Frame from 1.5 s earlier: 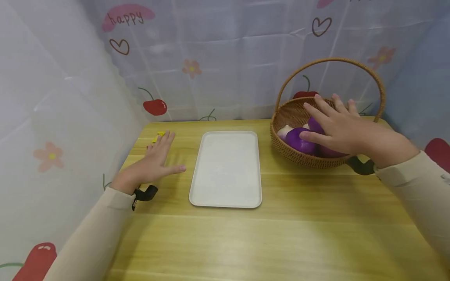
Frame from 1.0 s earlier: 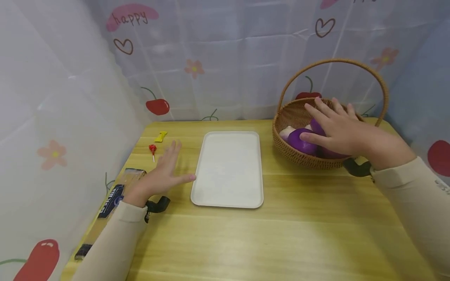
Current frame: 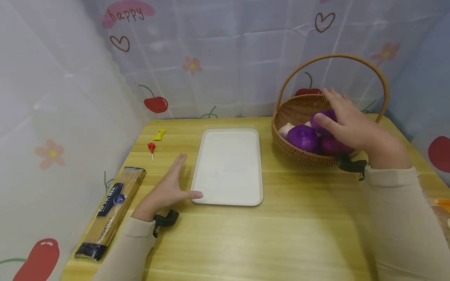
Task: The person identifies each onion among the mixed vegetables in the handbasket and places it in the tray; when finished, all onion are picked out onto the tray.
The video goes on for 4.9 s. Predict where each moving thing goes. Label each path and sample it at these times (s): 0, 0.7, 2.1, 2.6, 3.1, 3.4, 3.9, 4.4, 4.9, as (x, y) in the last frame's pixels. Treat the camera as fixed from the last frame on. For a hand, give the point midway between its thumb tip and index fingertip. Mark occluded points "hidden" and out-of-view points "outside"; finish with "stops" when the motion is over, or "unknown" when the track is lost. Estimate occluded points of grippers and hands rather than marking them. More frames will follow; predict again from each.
left hand: (195, 172) (201, 181) (205, 184) unknown
right hand: (322, 101) (328, 100) (321, 113) (320, 114) (321, 112) (320, 112) (316, 113) (316, 111) (311, 112)

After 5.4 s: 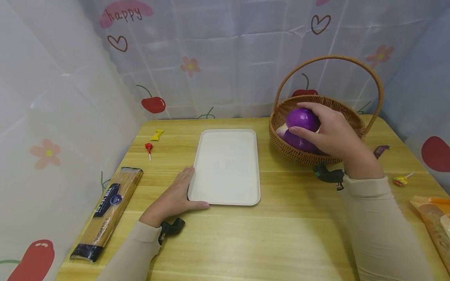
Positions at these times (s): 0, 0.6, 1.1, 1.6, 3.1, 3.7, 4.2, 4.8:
purple onion: (302, 123) (280, 132) (263, 145) (251, 157) (241, 188) stops
right hand: (296, 118) (275, 130) (257, 144) (245, 159) (237, 194) stops

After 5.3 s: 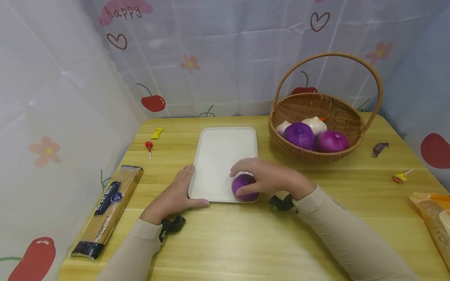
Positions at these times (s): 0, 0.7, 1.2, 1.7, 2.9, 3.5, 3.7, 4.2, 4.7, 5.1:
right hand: (237, 186) (247, 163) (265, 138) (287, 122) (304, 112) (300, 114) (299, 115) (297, 118) (297, 121) (296, 124)

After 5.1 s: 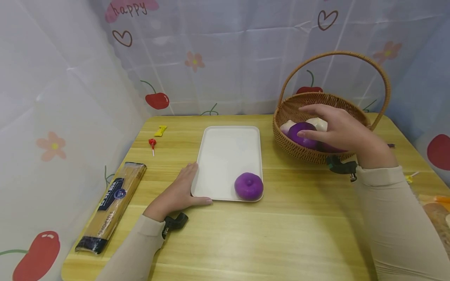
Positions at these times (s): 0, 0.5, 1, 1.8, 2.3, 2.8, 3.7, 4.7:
dark purple onion: (303, 135) (303, 135) (303, 135) (303, 135) (303, 135) (303, 135) (302, 135) (306, 126)
right hand: (301, 124) (301, 127) (300, 129) (299, 132) (299, 133) (299, 134) (298, 133) (304, 122)

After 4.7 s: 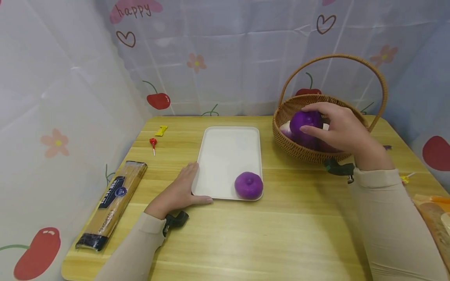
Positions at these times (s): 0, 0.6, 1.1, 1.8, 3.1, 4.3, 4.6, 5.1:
dark purple onion: (306, 126) (277, 133) (254, 148) (247, 158) (250, 160) stops
right hand: (303, 122) (274, 132) (251, 147) (243, 156) (247, 158) (246, 156) (246, 156) (253, 143)

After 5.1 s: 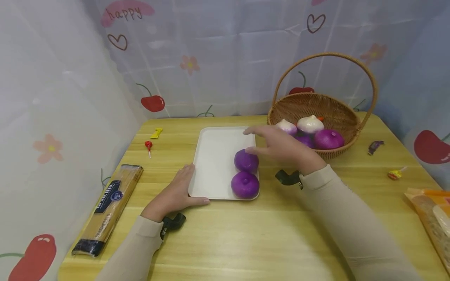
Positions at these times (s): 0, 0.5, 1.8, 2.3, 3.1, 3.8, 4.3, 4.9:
right hand: (247, 143) (289, 115) (327, 113) (326, 115) (324, 119) (323, 125) (323, 128) (322, 131)

